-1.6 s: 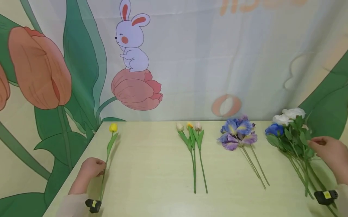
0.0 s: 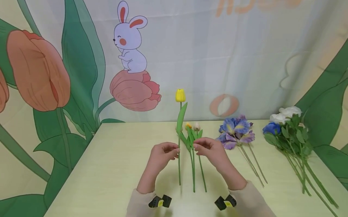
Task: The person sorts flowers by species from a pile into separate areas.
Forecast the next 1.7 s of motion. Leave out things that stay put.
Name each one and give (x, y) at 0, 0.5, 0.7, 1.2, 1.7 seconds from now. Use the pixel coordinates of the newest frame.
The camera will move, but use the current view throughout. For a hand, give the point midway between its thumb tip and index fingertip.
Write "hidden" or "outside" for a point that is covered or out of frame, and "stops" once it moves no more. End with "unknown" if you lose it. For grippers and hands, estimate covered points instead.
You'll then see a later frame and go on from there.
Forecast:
yellow tulip: (179, 133) (186, 137) (184, 138) (187, 142) (189, 148)
left hand: (179, 146) (185, 149) (183, 150) (154, 151) (141, 157)
right hand: (193, 141) (184, 145) stops

